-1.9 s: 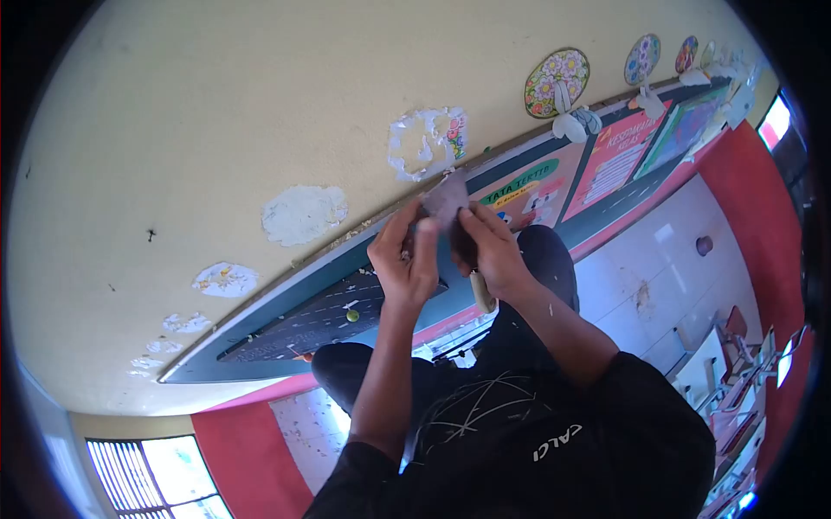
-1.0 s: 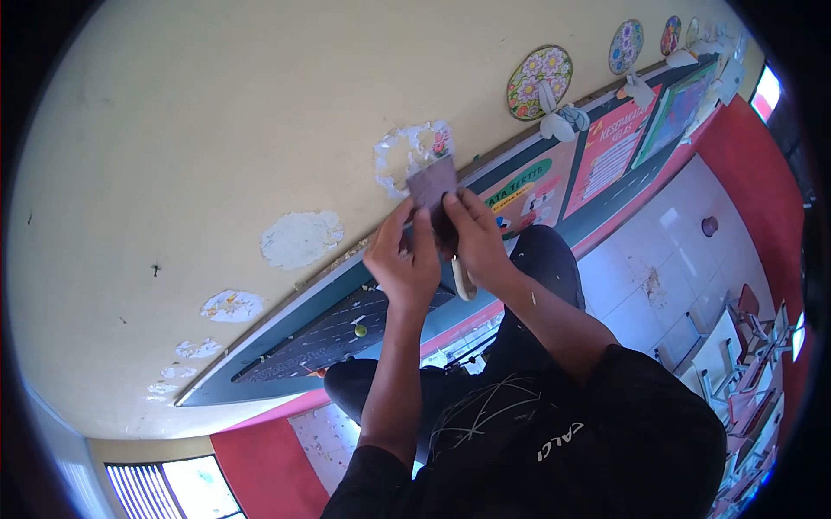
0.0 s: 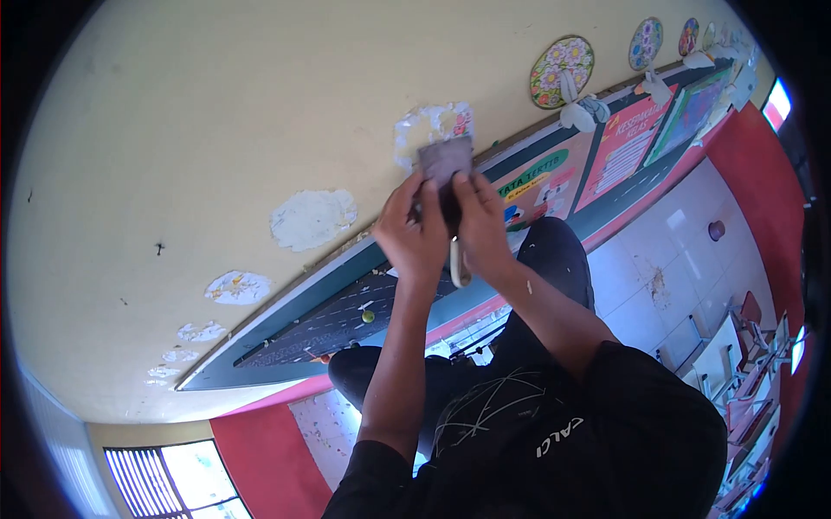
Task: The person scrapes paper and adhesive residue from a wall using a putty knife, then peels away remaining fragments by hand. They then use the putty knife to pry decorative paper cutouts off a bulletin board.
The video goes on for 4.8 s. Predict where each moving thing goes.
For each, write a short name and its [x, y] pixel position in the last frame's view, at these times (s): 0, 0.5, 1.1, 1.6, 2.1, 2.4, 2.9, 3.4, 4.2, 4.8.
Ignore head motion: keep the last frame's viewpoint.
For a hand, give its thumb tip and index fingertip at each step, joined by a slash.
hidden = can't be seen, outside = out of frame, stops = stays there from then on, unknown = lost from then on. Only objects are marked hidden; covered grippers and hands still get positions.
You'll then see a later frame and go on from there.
putty knife with cream handle: [451, 202] [453, 210] [457, 204] [454, 193] [538, 146] [520, 214] [540, 227] [548, 197] [516, 161] [522, 208]
left hand: [427, 184]/[419, 174] [429, 211]/[423, 208] [434, 205]/[425, 200] [431, 192]/[423, 188] [466, 189]/[456, 176] [442, 148]/[453, 129] [450, 130]/[453, 120] [449, 208]/[448, 183] [473, 191]/[467, 154] [465, 263]/[455, 253]
right hand: [460, 171]/[447, 185] [456, 187]/[455, 208] [459, 180]/[460, 201] [459, 172]/[458, 192] [552, 122]/[535, 135] [525, 190]/[517, 205] [546, 202]/[539, 217] [551, 189]/[551, 197] [512, 159]/[523, 164] [526, 205]/[534, 199]

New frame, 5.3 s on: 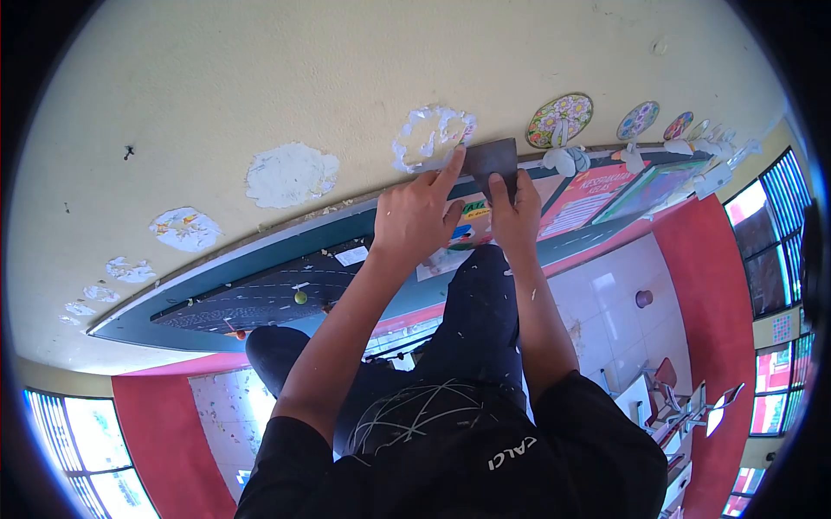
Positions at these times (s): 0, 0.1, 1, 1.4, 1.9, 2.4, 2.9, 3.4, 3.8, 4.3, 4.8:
putty knife with cream handle: [496, 175] [500, 177] [493, 186] [495, 191] [427, 222] [427, 218] [428, 214] [488, 230] [485, 229] [521, 237] [571, 230]
left hand: [457, 206]/[458, 149] [458, 205]/[458, 148] [449, 211]/[434, 158] [464, 210]/[446, 158] [391, 330]/[387, 328] [404, 329]/[396, 322] unknown
right hand: [496, 176]/[497, 185] [497, 176]/[498, 185] [492, 183]/[498, 191] [494, 190]/[495, 198] [427, 211]/[455, 174] [430, 202]/[458, 164] [429, 204]/[447, 162] [489, 214]/[514, 175] [486, 206]/[500, 172] [513, 221]/[522, 213] [573, 205]/[583, 194]

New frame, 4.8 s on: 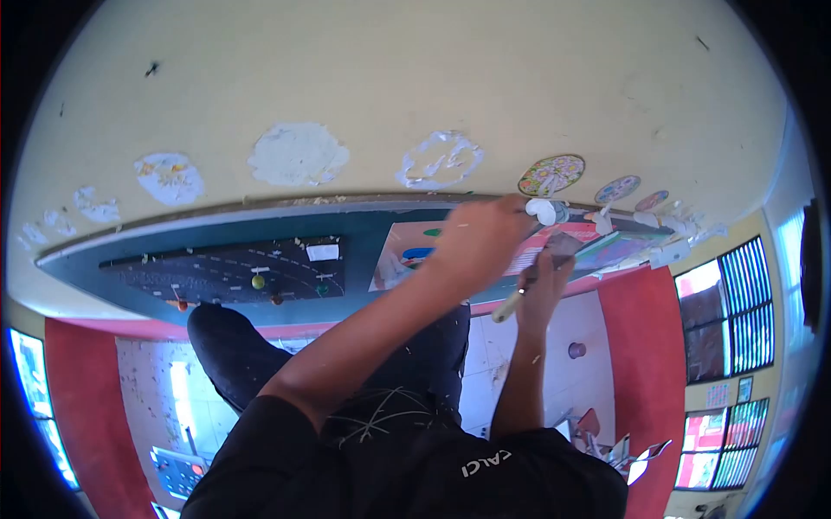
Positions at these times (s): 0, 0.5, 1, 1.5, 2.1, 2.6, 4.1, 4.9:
putty knife with cream handle: [538, 272] [473, 218] [466, 197] [349, 315] [320, 327] stops
small folded piece of sandpaper: hidden hidden hidden hidden [385, 244] [431, 150] [473, 149] [482, 142]
left hand: [514, 240]/[515, 227] [416, 210]/[403, 204] [414, 210]/[410, 209] [324, 282]/[360, 277] [295, 290]/[328, 284] [315, 299]/[334, 309] stops
right hand: [546, 251]/[555, 243] [475, 227]/[480, 228] [471, 206]/[480, 207] [363, 316]/[352, 312] [393, 267]/[394, 259] [421, 170]/[411, 147] [454, 172]/[461, 151] [457, 163]/[482, 141]

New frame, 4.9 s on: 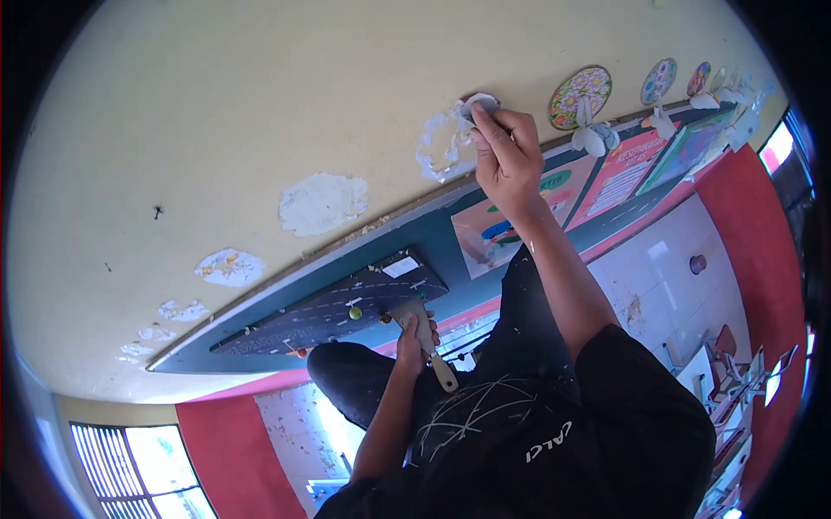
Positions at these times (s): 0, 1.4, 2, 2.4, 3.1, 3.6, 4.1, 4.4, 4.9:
small folded piece of sandpaper: [479, 105] [414, 167] [510, 119] [530, 106] [475, 122] [437, 138] [438, 134] [451, 104] [428, 181]
right hand: [469, 138]/[475, 105] [466, 168]/[451, 154] [485, 154]/[474, 139] [504, 144]/[492, 131] [458, 159]/[444, 152] [473, 134]/[470, 121] [456, 133]/[445, 127] [458, 125]/[444, 117] [457, 169]/[430, 173]

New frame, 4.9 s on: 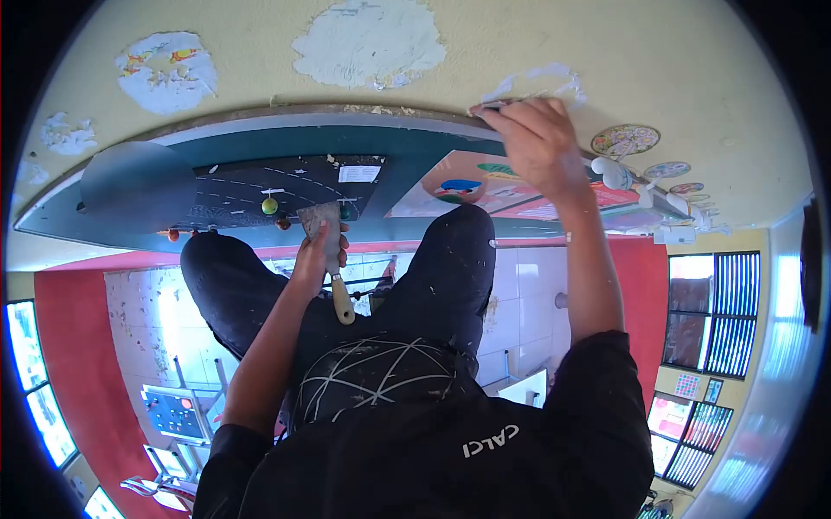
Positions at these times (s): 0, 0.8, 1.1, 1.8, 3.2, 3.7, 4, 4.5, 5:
putty knife with cream handle: [331, 256] [328, 255] [330, 256] [438, 245] [549, 150] [573, 147] [586, 201] [691, 186] [702, 149]
small folded piece of sandpaper: [490, 108] [557, 105] [525, 100] hidden [701, 70] [667, 106] hidden hidden hidden
left hand: [324, 217]/[345, 228] [327, 222]/[345, 231] [326, 226]/[343, 234] [426, 200]/[449, 211] [722, 85]/[682, 63] [678, 116]/[673, 114] [647, 136]/[659, 125] [642, 134]/[642, 130] [636, 137]/[641, 135]
right hand: [524, 118]/[505, 103] [556, 126]/[550, 119] [524, 117]/[522, 115] [449, 242]/[469, 220] [539, 147]/[577, 144] [554, 145]/[591, 137] [584, 197]/[597, 182] [693, 195]/[695, 190] [690, 150]/[705, 144]

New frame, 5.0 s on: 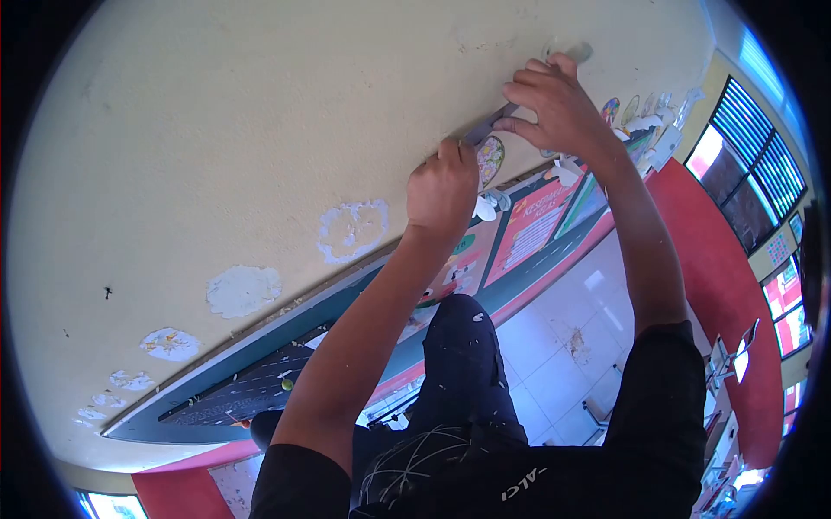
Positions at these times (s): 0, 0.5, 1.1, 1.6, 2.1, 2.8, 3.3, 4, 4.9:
putty knife with cream handle: [514, 105] [540, 95] [532, 92] [519, 106] [519, 108] [531, 112] [528, 106] [549, 128] [426, 260]
left hand: [459, 167]/[459, 163] [462, 162]/[458, 163] [465, 162]/[458, 162] [463, 177]/[455, 172] [461, 171]/[462, 168] [452, 178]/[452, 167] [449, 199]/[450, 193] [448, 221]/[446, 210] [468, 167]/[468, 165]
right hand: [504, 122]/[514, 96] [508, 126]/[521, 104] [507, 114]/[519, 91] [502, 132]/[514, 107] [502, 132]/[512, 111] [502, 137]/[517, 119] [499, 135]/[510, 116] [528, 141]/[542, 136] [428, 231]/[441, 222]

